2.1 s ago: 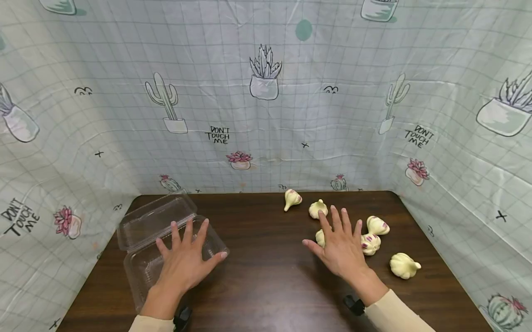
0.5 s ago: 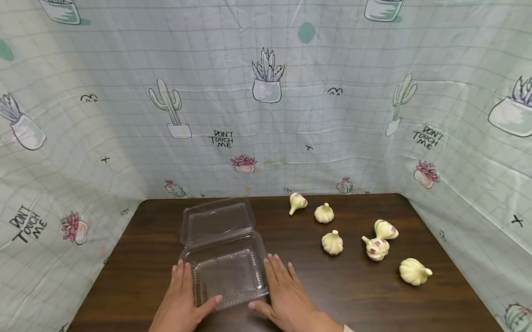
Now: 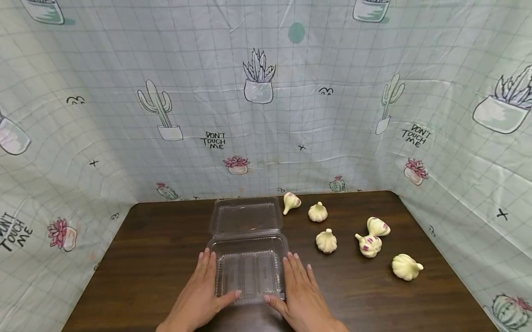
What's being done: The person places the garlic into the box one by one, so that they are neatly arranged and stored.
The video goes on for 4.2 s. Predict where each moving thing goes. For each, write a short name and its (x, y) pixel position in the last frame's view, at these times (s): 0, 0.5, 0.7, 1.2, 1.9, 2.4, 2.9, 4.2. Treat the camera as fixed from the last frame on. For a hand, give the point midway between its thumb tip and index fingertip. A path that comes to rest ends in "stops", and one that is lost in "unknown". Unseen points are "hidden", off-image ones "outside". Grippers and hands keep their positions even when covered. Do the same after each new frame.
white garlic bulb: (326, 242) (326, 242) (326, 242) (326, 242) (326, 242) (326, 242) (326, 241) (308, 224)
left hand: (229, 271) (215, 255) (214, 253) (213, 249) stops

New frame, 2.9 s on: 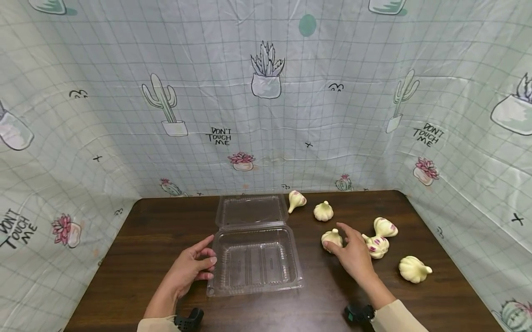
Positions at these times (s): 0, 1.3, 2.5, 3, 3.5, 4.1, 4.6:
white garlic bulb: (332, 241) (314, 224) (235, 244) (236, 249) stops
right hand: (332, 231) (311, 222) (235, 242) (236, 247) stops

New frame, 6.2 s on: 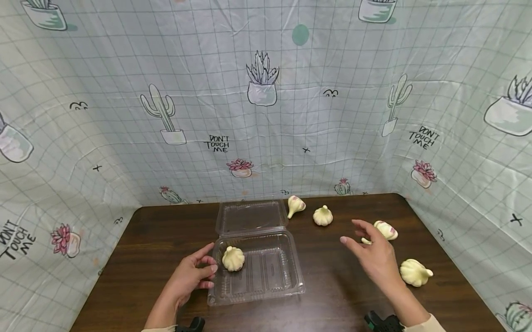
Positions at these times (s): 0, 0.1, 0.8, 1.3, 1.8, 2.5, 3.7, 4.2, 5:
white garlic bulb: (415, 273) (415, 273) (415, 273) (413, 272) (413, 268) (404, 258) (326, 224) (275, 233) (256, 246)
right hand: (347, 227) (360, 228) (420, 252) (417, 257) (411, 259) (399, 253) (325, 224) (274, 228) (257, 243)

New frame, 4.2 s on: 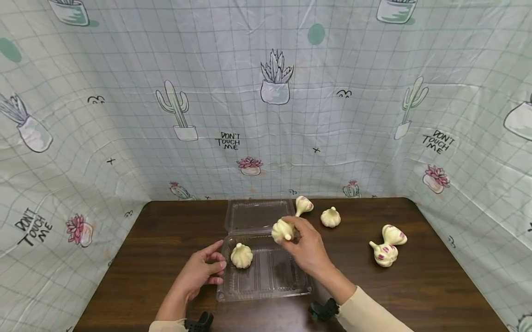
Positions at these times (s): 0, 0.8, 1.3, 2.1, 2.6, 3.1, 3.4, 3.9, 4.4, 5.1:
white garlic bulb: (283, 232) (264, 245) (263, 248) (263, 252) stops
right hand: (282, 228) (265, 241) (264, 244) (264, 249) (265, 251) (265, 249) (266, 247) (268, 246) (298, 229) (376, 229)

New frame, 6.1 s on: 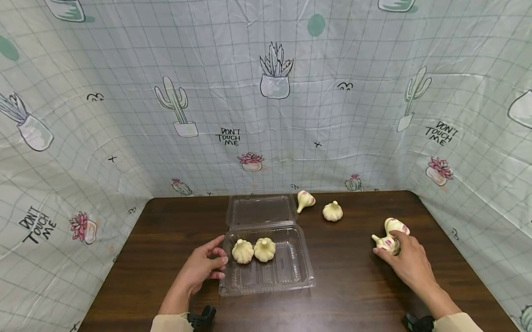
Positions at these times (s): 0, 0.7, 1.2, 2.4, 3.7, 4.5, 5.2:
purple-streaked garlic bulb: (387, 244) (379, 241) (376, 238) (346, 233) (292, 237) (286, 243) (285, 246)
right hand: (382, 239) (376, 238) (371, 234) (346, 226) (294, 234) (287, 239) (285, 242)

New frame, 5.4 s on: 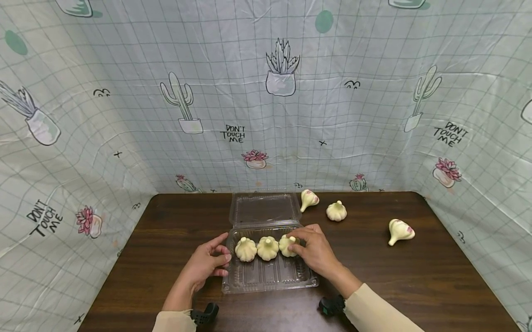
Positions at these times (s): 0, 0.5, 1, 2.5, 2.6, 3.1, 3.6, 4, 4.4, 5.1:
purple-streaked garlic bulb: (400, 231) (400, 231) (400, 231) (400, 231) (401, 230) (399, 230) (396, 228) (394, 226) (396, 225) (379, 220)
right hand: (288, 241) (289, 240) (293, 233) (395, 220) (393, 221) (390, 223) (389, 220) (390, 220) (389, 221) (378, 217)

